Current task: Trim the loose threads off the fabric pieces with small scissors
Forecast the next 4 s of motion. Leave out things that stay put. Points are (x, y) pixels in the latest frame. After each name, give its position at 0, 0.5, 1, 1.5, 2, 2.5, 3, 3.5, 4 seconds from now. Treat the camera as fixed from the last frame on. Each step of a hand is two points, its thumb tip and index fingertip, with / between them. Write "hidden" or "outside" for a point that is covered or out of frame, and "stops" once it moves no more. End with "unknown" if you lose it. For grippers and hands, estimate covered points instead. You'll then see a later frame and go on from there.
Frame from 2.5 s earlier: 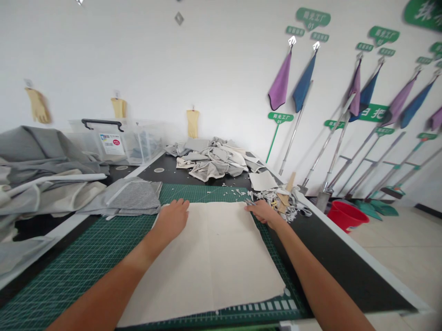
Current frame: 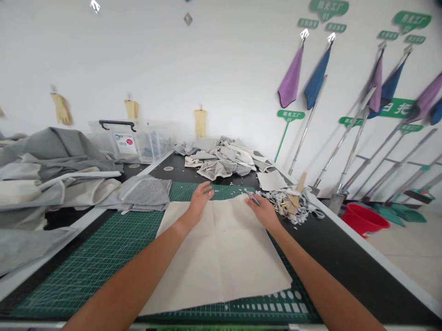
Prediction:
small thread snips: (254, 200) (257, 199) (257, 199) (246, 207) (245, 206) (244, 204) (239, 206) (239, 207) hidden
left hand: (213, 192)/(210, 184) (201, 196)/(205, 183) (201, 195)/(208, 185) (231, 206)/(235, 202) (232, 207)/(233, 208) stops
right hand: (248, 199)/(252, 206) (252, 199)/(252, 204) (252, 198)/(253, 204) (239, 206)/(247, 213) (239, 205)/(242, 211) (241, 204)/(238, 208) (240, 205)/(243, 214) stops

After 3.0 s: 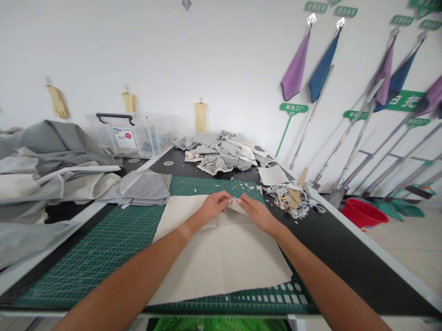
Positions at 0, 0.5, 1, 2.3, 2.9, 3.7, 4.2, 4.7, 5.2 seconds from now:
small thread snips: (240, 200) (240, 201) hidden hidden hidden hidden hidden (245, 203) (259, 195)
left hand: (232, 200)/(232, 202) (232, 201)/(232, 203) (232, 201)/(233, 203) (232, 202)/(234, 203) (233, 202)/(234, 203) (232, 202)/(234, 202) (233, 202)/(234, 203) (230, 201)/(233, 199) (208, 196)/(207, 192)
right hand: (241, 200)/(244, 209) (239, 202)/(243, 209) (240, 201)/(244, 210) (238, 202)/(244, 210) (239, 201)/(243, 209) (237, 203)/(241, 208) (239, 201)/(243, 208) (238, 203)/(241, 205) (253, 195)/(254, 199)

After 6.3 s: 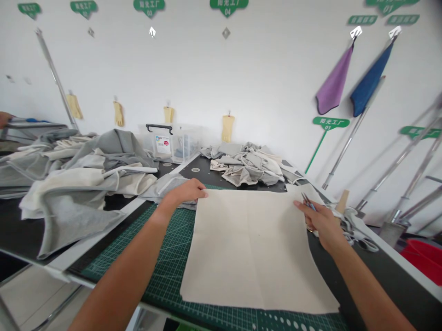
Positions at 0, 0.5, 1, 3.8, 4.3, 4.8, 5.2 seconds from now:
cream fabric piece: (251, 243) (257, 187) (272, 160) (125, 172) (122, 174) stops
small thread snips: (309, 202) (341, 167) hidden (296, 207) (297, 207) (287, 208) (286, 211)
grey fabric piece: (173, 185) (173, 185) (173, 185) (173, 185) (173, 185) (173, 185) (186, 192)
left hand: (207, 197)/(206, 200) (213, 146)/(211, 149) (217, 102)/(216, 106) (133, 183)/(132, 172) unknown
right hand: (296, 202)/(303, 210) (323, 168)/(333, 176) unknown

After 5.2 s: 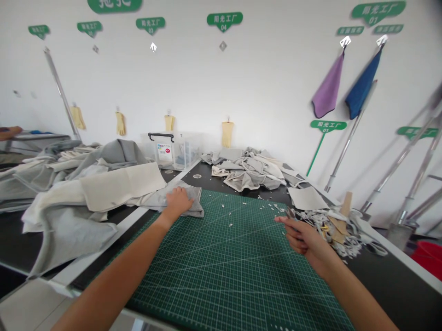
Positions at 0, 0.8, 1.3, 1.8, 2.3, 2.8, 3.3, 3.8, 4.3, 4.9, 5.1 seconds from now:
small thread snips: (291, 216) (272, 233) (265, 241) (298, 219) (301, 220) (301, 220) (292, 223) (283, 227) (286, 222) (277, 233) (281, 231)
stack of grey fabric pieces: (173, 202) (226, 233) (229, 232) (240, 242) (242, 234) (189, 205) (169, 206) stops
grey fabric piece: (189, 200) (244, 241) (244, 241) (268, 232) (288, 233) (283, 235) (274, 240) (264, 247) (265, 242) (270, 267) (269, 262)
left hand: (195, 198)/(187, 193) (227, 213)/(225, 211) (222, 211)/(215, 207) (223, 220)/(231, 211) (231, 225)/(233, 214) (188, 201)/(189, 198) (210, 203)/(213, 198) (255, 222)/(257, 230) (250, 225)/(253, 223) (261, 244)/(261, 241) (260, 245)/(260, 234)
right hand: (282, 218)/(277, 220) (263, 231)/(262, 238) (257, 241)/(259, 241) (284, 219)/(291, 231) (296, 219)/(309, 235) (290, 219)/(298, 232) unknown

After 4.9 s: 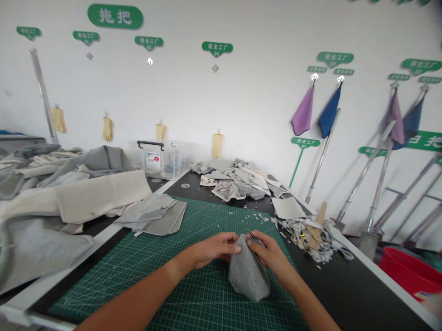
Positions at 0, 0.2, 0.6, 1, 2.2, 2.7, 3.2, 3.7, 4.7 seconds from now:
small thread snips: (256, 240) (261, 238) (261, 234) (266, 232) hidden (323, 166) (326, 153) (380, 166) (235, 216)
grey fabric piece: (247, 271) (247, 267) (243, 265) (245, 260) (253, 222) (241, 181) (246, 210) (267, 183) (230, 270)
left hand: (241, 250)/(242, 248) (240, 251)/(241, 242) (242, 250)/(242, 245) (240, 237)/(235, 234) (211, 178)/(219, 181) (225, 126)/(226, 140) (221, 137)/(215, 147) (209, 153)/(209, 162) (212, 217)/(210, 218)
right hand: (247, 240)/(246, 241) (248, 237)/(249, 240) (252, 234)/(256, 243) (255, 231)/(260, 241) unknown

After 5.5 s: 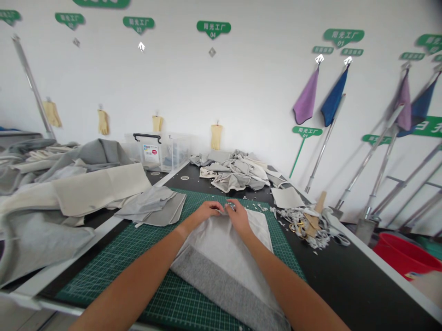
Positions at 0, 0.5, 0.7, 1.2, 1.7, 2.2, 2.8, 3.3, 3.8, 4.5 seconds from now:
left hand: (220, 213)/(223, 211) (215, 208)/(219, 203) (217, 209)/(221, 203) (220, 206)/(222, 207) stops

